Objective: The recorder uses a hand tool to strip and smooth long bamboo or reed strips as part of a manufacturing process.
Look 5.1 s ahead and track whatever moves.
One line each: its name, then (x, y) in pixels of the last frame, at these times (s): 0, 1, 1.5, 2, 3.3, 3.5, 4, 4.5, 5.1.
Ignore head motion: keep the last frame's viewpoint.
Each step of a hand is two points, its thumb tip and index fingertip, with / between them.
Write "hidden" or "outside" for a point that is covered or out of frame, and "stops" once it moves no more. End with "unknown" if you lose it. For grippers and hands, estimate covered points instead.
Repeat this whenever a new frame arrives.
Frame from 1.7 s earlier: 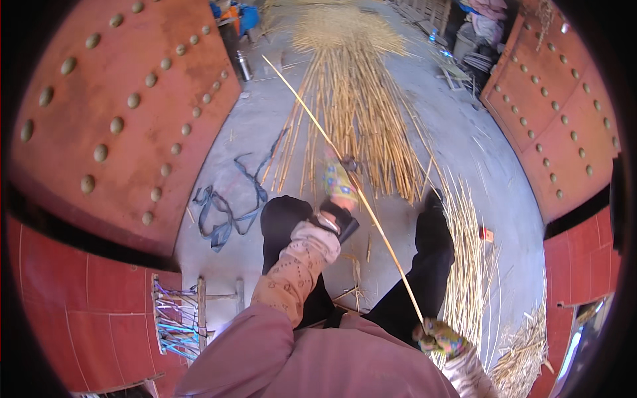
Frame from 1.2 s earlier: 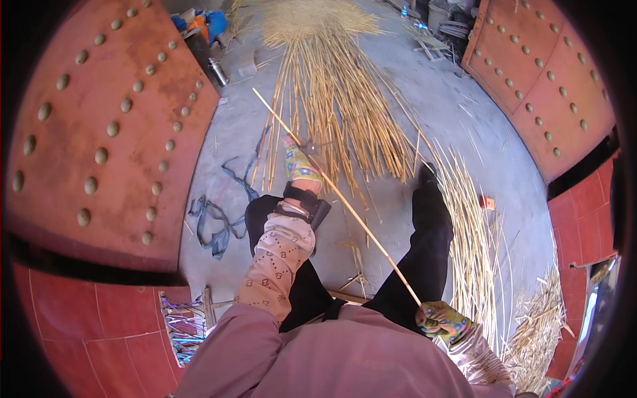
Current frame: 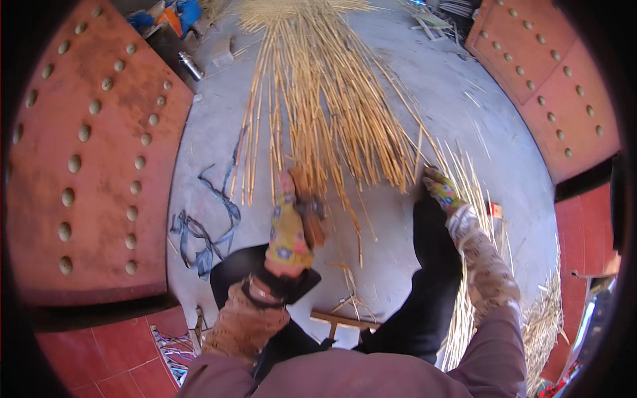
wooden reed-splitting tool with metal pin: (309, 207) (352, 255) (350, 329) (349, 350) (347, 228) (383, 215) (353, 217) (310, 197) (319, 205)
long reed stalk: hidden (368, 272) (386, 187) (416, 198) (325, 160) (333, 120) (311, 179) (301, 209) (322, 234)
left hand: (308, 223)/(303, 202) (341, 220)/(361, 247) (340, 311)/(370, 309) (345, 320)/(359, 333) (345, 188)/(367, 203) (343, 182)/(375, 200) (315, 198)/(348, 206) (283, 185)/(308, 194) (289, 190)/(312, 198)
right hand: (426, 183)/(426, 175) (378, 308)/(362, 309) (384, 158)/(377, 170) (428, 136)/(423, 149) (407, 233)/(402, 226) (396, 277)/(388, 284) (424, 339)/(414, 340) (430, 361)/(423, 361) (426, 367)/(417, 374)

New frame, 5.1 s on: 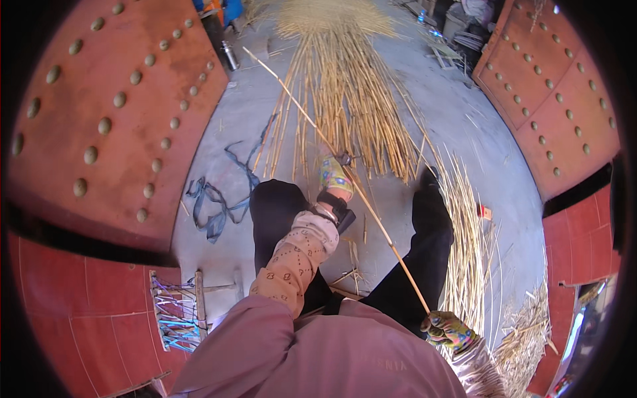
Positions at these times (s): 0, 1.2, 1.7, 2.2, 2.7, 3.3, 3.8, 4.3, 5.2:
wooden reed-splitting tool with metal pin: (344, 161) (327, 137) (315, 141) (304, 156) (317, 161) (416, 185) (469, 285) (460, 270) (373, 224)
long reed stalk: (348, 174) (389, 228) hidden hidden hidden hidden hidden hidden hidden
long reed stalk: hidden hidden hidden (360, 143) (373, 130) (424, 208) (467, 260) (459, 248) (427, 201)
left hand: (323, 146)/(340, 155) (305, 119)/(320, 130) (296, 125)/(309, 139) (287, 138)/(309, 152) (309, 136)/(326, 153) (409, 158)/(420, 179) (479, 271)/(484, 269) (469, 248)/(476, 257) (364, 193)/(377, 215)
right hand: (431, 314)/(422, 325) (433, 313)/(423, 318) (432, 187)/(426, 182) (369, 167)/(369, 169) (402, 143)/(396, 143) (455, 338)/(445, 339) (429, 314)/(421, 314) (428, 310)/(419, 311) (437, 217)/(424, 210)

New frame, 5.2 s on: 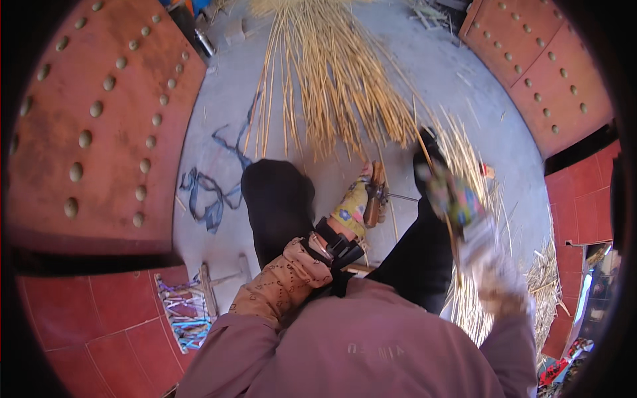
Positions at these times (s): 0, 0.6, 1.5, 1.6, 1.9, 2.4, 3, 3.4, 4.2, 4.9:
wooden reed-splitting tool with metal pin: (376, 194) (349, 231) (360, 156) (365, 153) (386, 143) (396, 145) (383, 149) (357, 125) (394, 158) (312, 99)
long reed stalk: (430, 164) (346, 149) (346, 132) (351, 129) (370, 121) (376, 119) (386, 158) (373, 157) (408, 193) hidden
left hand: (363, 162)/(379, 184) (337, 200)/(354, 218) (337, 136)/(358, 150) (339, 135)/(360, 149) (361, 121)/(379, 134) (366, 122)/(388, 132) (357, 129)/(376, 136) (330, 111)/(351, 119) (373, 138)/(388, 149) (287, 85)/(305, 92)
right hand: (443, 181)/(427, 174) (349, 109)/(336, 118) (401, 121)/(395, 124) (400, 139)/(394, 142) (414, 212)/(406, 220) (438, 223)/(428, 233) (433, 237)/(420, 239) (442, 283)/(436, 286) (440, 264)/(427, 268) (496, 273)/(492, 273)

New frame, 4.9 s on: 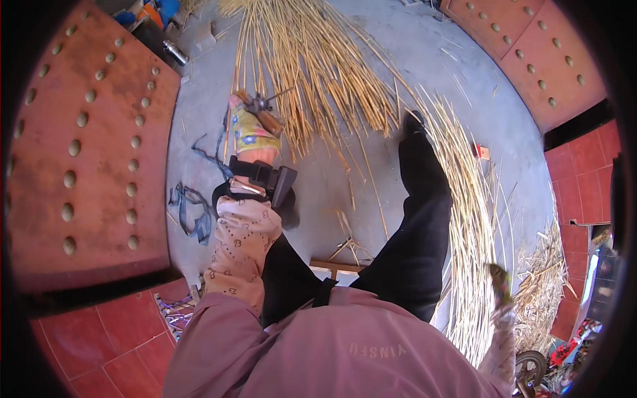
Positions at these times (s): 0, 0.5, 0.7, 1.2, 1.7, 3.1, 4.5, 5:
wooden reed-splitting tool with metal pin: (259, 109) (267, 142) (257, 151) (268, 145) (308, 150) (327, 175) (315, 117) (311, 140)
long reed stalk: (372, 181) (372, 181) (362, 155) (352, 153) (464, 263) (299, 104) (293, 127) (285, 148)
left hand: (229, 101)/(250, 103) (245, 129)/(269, 128) (233, 131)/(261, 142) (245, 126)/(272, 135) (280, 128)/(303, 142) (294, 131)/(321, 156) (299, 111)/(323, 117) (292, 125)/(315, 131)
right hand: (488, 265)/(484, 264) (369, 193)/(372, 190) (376, 213)/(377, 207) (344, 132)/(338, 135) (481, 199)/(433, 176) (376, 114)/(359, 105) (432, 292)/(427, 290) (396, 249)/(392, 250)

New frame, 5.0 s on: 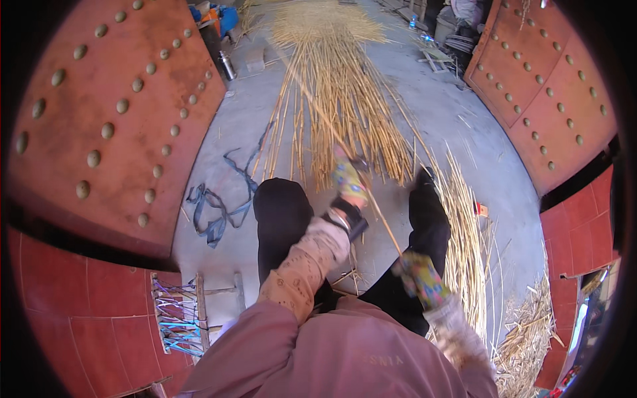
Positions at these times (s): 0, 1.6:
wooden reed-splitting tool with metal pin: (359, 166) (293, 135)
left hand: (347, 150)/(363, 160) (279, 121)/(297, 130)
right hand: (413, 266)/(408, 268) (454, 204)/(449, 198)

